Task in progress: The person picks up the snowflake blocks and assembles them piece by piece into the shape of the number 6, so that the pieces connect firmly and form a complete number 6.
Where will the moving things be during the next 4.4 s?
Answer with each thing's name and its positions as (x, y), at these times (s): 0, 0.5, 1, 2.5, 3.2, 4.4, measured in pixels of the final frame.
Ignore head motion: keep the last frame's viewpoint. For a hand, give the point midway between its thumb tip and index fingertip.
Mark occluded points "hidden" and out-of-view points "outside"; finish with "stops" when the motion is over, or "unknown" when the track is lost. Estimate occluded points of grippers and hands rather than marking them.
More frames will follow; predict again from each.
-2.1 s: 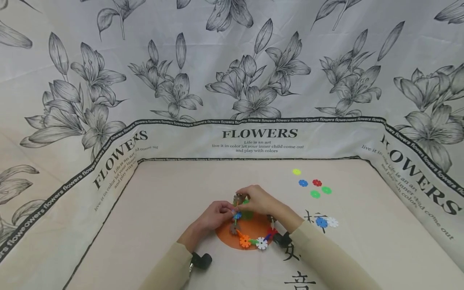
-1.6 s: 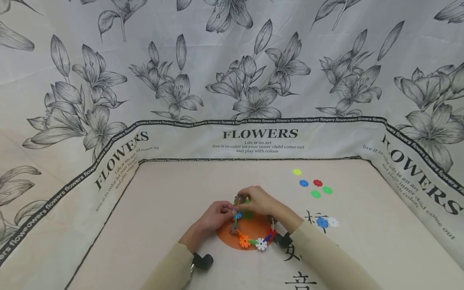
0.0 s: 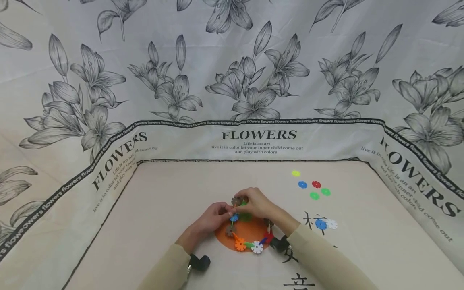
white snowflake block: (331, 224) (331, 224) (331, 224) (332, 224) (306, 206) (235, 193)
left hand: (242, 213) (241, 214) (242, 213) (241, 203) stops
right hand: (240, 204) (240, 205) (240, 203) (340, 223) (308, 200) (243, 190)

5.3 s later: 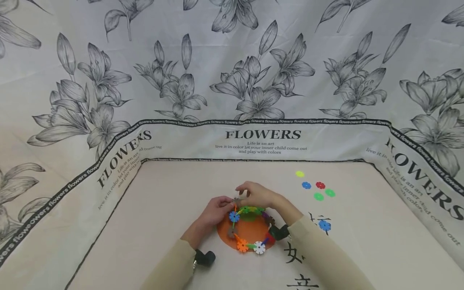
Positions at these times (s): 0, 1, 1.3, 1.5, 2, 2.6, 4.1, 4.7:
blue snowflake block: (306, 185) (306, 185) (306, 185) (306, 185) (306, 185) (306, 185) (296, 186) (239, 188)
right hand: (244, 196) (244, 201) (244, 202) (244, 202) (244, 202) (254, 192) (301, 187) (247, 185)

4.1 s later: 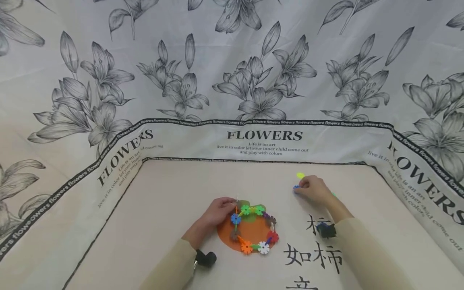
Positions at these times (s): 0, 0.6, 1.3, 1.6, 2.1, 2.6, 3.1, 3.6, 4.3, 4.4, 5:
multicolored snowflake block assembly: (254, 228) (254, 227) (254, 228) (252, 230) (251, 231) (251, 231) (250, 231) (243, 233) (249, 230) (249, 230) (254, 227)
blue snowflake block: (297, 188) (240, 189) (237, 190) (239, 190) (239, 191) (240, 192) (239, 192) (240, 193) (238, 193) stops
right hand: (302, 189) (248, 186) (245, 187) (247, 188) (246, 189) (247, 189) (246, 190) (246, 191) (278, 189) (290, 190) (332, 223)

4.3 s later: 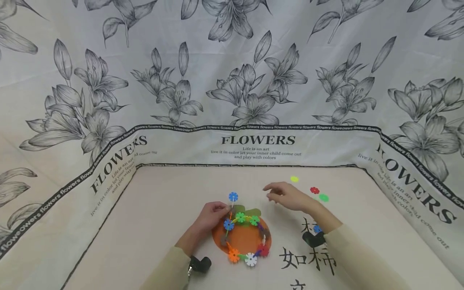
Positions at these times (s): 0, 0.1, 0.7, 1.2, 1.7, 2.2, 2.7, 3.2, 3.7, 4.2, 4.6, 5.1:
blue snowflake block: (318, 230) (318, 230) (318, 230) (319, 230) (299, 216) (260, 199) (246, 192) (241, 188) (237, 192) stops
left hand: (237, 208) (237, 209) (237, 209) (238, 209) (236, 202) (237, 198) (239, 196) (241, 194) (240, 196) stops
right hand: (272, 192) (284, 193) (325, 225) (327, 230) (306, 218) (268, 200) (254, 189) (250, 184) (245, 187) (244, 189) (243, 191) (252, 190)

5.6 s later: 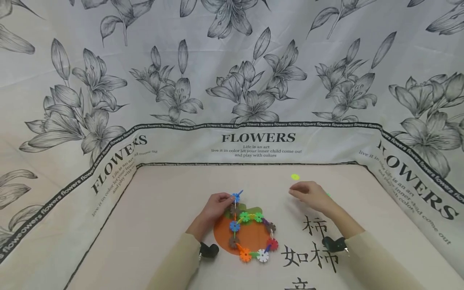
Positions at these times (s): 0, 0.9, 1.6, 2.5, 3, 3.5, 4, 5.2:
green snowflake block: (314, 198) (314, 198) (304, 194) (254, 189) (246, 188) stops
right hand: (296, 189) (322, 198) (311, 196) (263, 190) (256, 187) (255, 189) (255, 191) (331, 193)

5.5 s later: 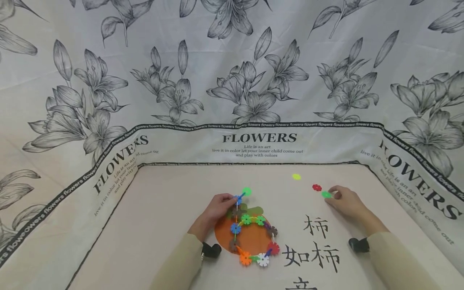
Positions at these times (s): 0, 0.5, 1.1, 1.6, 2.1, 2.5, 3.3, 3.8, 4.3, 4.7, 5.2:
brown snowflake block: (236, 213) (237, 213) (236, 213) (237, 213) (236, 213) (237, 214) (237, 219) (238, 222) stops
green snowflake block: (327, 195) (325, 195) (295, 195) (265, 194) (255, 191) (255, 192) (253, 196) (252, 198) stops
right hand: (335, 195) (333, 197) (301, 199) (274, 197) (264, 194) (263, 194) (261, 199) (259, 201) (258, 202) (260, 202) (313, 183)

